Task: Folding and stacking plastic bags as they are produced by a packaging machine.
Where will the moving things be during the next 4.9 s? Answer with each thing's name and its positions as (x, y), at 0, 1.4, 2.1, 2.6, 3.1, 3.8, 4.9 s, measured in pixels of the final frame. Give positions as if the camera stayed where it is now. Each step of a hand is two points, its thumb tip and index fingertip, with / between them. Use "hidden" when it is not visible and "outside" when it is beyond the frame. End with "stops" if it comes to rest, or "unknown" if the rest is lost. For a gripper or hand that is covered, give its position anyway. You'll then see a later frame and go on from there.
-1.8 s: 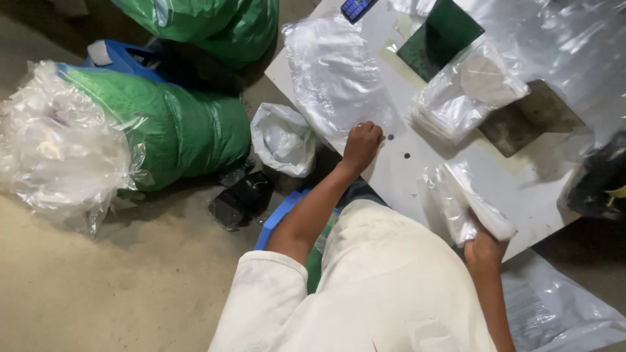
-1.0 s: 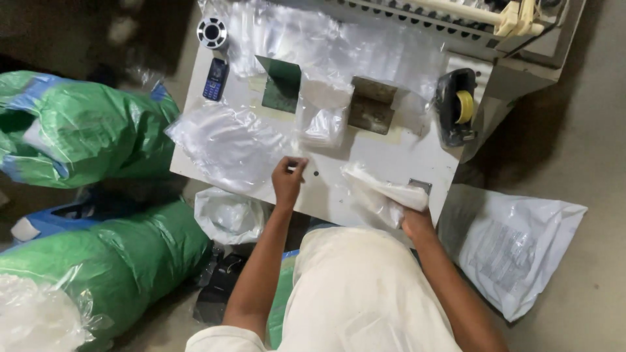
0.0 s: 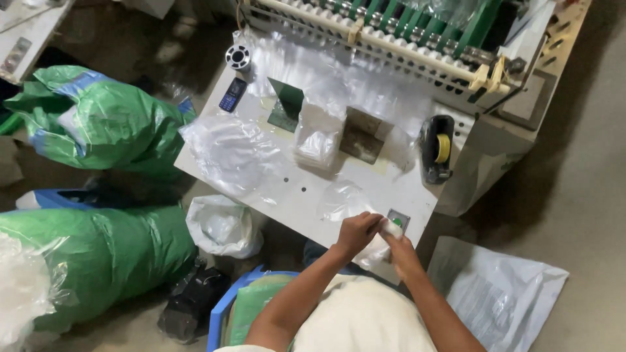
folded bundle of clear plastic bags: (377, 238) (344, 225) (343, 215) (349, 206) (357, 215) (325, 118) hidden
stack of folded plastic bag packets: (319, 135) (319, 135) (319, 135) (319, 135) (319, 135) (323, 138) (331, 161)
left hand: (383, 223)/(381, 218) (351, 212)/(348, 209) (344, 204)/(338, 200) (349, 201)/(348, 201) (361, 201)/(360, 197) (316, 115)/(302, 110) (317, 161)/(305, 152)
right hand: (381, 230)/(382, 229) (351, 214)/(355, 211) (434, 174)/(439, 175) (447, 196)/(451, 205) (367, 200)/(383, 213) (316, 118)/(342, 126) (341, 193)/(337, 177)

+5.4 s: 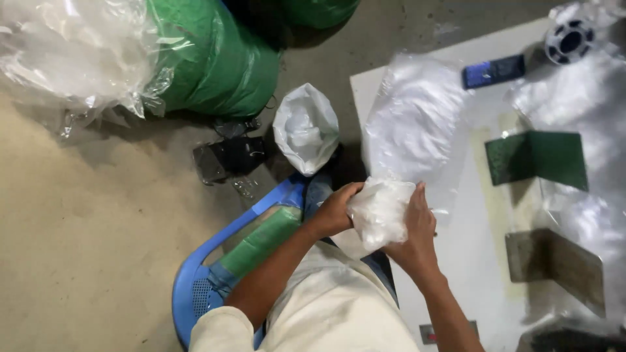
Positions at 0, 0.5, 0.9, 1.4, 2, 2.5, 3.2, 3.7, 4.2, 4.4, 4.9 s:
stack of folded plastic bag packets: (379, 212) (298, 120) hidden hidden hidden hidden hidden hidden hidden hidden hidden
small white sack: (306, 129) (306, 129) (305, 120) (298, 115) (300, 118) (310, 106) stops
bundle of clear plastic bags: hidden hidden hidden hidden hidden hidden (552, 192) (589, 305) (555, 274) (493, 269) (396, 251)
bundle of clear plastic bags: hidden hidden hidden hidden hidden hidden (542, 77) (547, 72) (446, 198) (467, 194) (467, 194)
left hand: (366, 223)/(369, 186) (289, 130)/(286, 110) (297, 82)/(289, 84) (293, 86)/(290, 77) (321, 120)/(314, 114) (449, 155)/(450, 149) (549, 55)/(494, 60) (537, 73)/(535, 62) (452, 182)/(446, 158) (452, 246)/(500, 195) (401, 260)/(413, 244)
right hand: (365, 239)/(419, 186) (303, 127)/(305, 111) (300, 109)/(292, 95) (288, 114)/(285, 98) (329, 199)/(330, 196) (445, 196)/(437, 199) (549, 214)/(534, 216) (580, 309)/(594, 318) (531, 292)/(562, 298) (476, 319)/(469, 305) (404, 241)/(392, 234)

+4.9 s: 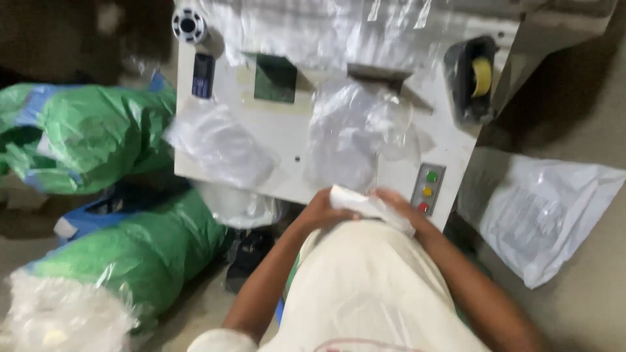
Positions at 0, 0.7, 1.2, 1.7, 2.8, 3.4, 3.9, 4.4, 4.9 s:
small white sack: (241, 206) (241, 206) (241, 206) (241, 206) (241, 206) (241, 206) (239, 197) (231, 194) (242, 189)
bundle of clear plastic bags: (370, 207) (364, 188) (353, 161) (392, 148) (354, 181) (385, 166) (426, 162) (424, 162) (394, 150)
left hand: (355, 222)/(353, 200) (365, 190)/(354, 169) (344, 157)/(350, 157) (255, 148)/(260, 154) (354, 158)/(351, 164) (424, 215)/(437, 207) (267, 202)/(267, 203) (266, 191)/(263, 192) (298, 128)/(304, 130)
right hand: (377, 188)/(371, 191) (361, 211)/(363, 198) (334, 177)/(343, 159) (381, 160)/(391, 139) (358, 185)/(359, 178) (393, 180)/(389, 175) (454, 187)/(450, 177) (390, 233)/(393, 222) (361, 178)/(360, 170)

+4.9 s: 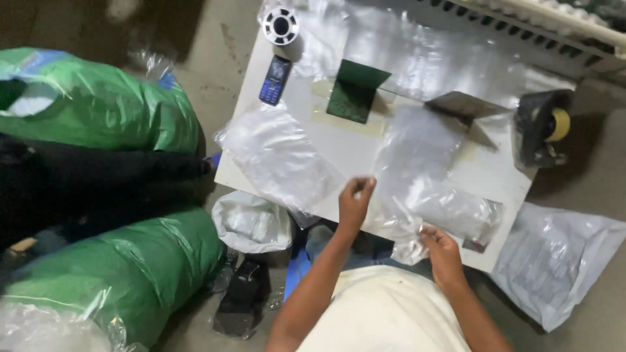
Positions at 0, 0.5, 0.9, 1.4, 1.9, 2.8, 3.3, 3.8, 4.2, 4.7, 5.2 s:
bundle of clear plastic bags: (455, 208) (520, 237) outside outside outside hidden hidden hidden hidden hidden hidden
bundle of clear plastic bags: (416, 156) (436, 203) (477, 265) (459, 268) (460, 209) (441, 206) (432, 210) (456, 223) (461, 220) (433, 223) (464, 206)
single clear plastic bag: hidden hidden hidden hidden hidden hidden hidden (288, 188) (282, 188) (310, 198) (428, 225)
left hand: (373, 181)/(373, 184) (425, 203)/(413, 193) (457, 292)/(443, 301) (461, 289)/(446, 243) (460, 217)/(420, 210) (432, 219)/(434, 198) (426, 230)/(429, 206) (372, 211)/(370, 210) (318, 201)/(316, 212) (366, 195)/(358, 199) (416, 195)/(417, 200)
right hand: (421, 236)/(419, 228) (521, 238)/(524, 230) (497, 241)/(479, 243) (469, 260)/(447, 259) (496, 228)/(485, 216) (438, 213)/(445, 202) (423, 202)/(445, 199) (462, 230)/(469, 213) (471, 228)/(490, 209) (449, 230)/(459, 214) (480, 221)/(485, 208)

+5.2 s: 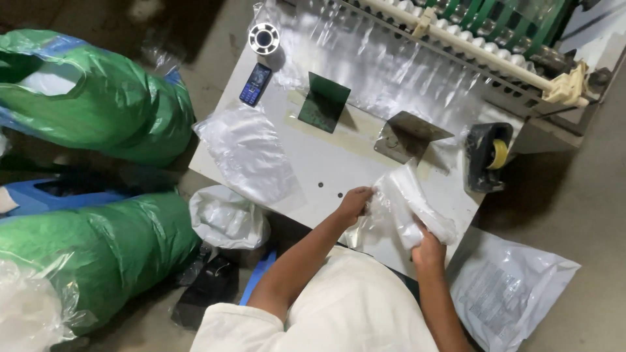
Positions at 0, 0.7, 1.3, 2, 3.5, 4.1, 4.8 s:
bundle of clear plastic bags: (413, 205) (396, 191) (384, 200) (378, 231) (398, 198) (392, 200) (383, 215)
left hand: (375, 188)/(375, 193) (413, 202)/(413, 198) (378, 210)/(387, 191) (378, 215)/(375, 208) (399, 205)/(401, 204) (396, 223)/(398, 223) (375, 199)/(378, 187)
right hand: (422, 219)/(429, 210) (416, 199)/(409, 200) (384, 208)/(397, 196) (393, 218)/(392, 212) (494, 196)/(492, 203) (411, 215)/(410, 226) (391, 222)/(406, 224)

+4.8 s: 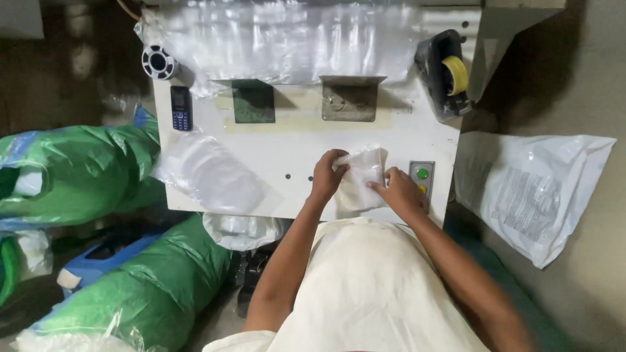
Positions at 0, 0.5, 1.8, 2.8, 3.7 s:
bundle of clear plastic bags: (360, 179) (351, 177) (303, 122) (303, 122) hidden
left hand: (347, 166)/(345, 152) (341, 165)/(338, 152) (333, 165)/(321, 164) (190, 68)/(215, 80) (294, 148)/(289, 159)
right hand: (368, 185)/(387, 179) (356, 177)/(373, 179) (362, 170)/(367, 190) (421, 50)/(418, 60) (426, 150)/(446, 142)

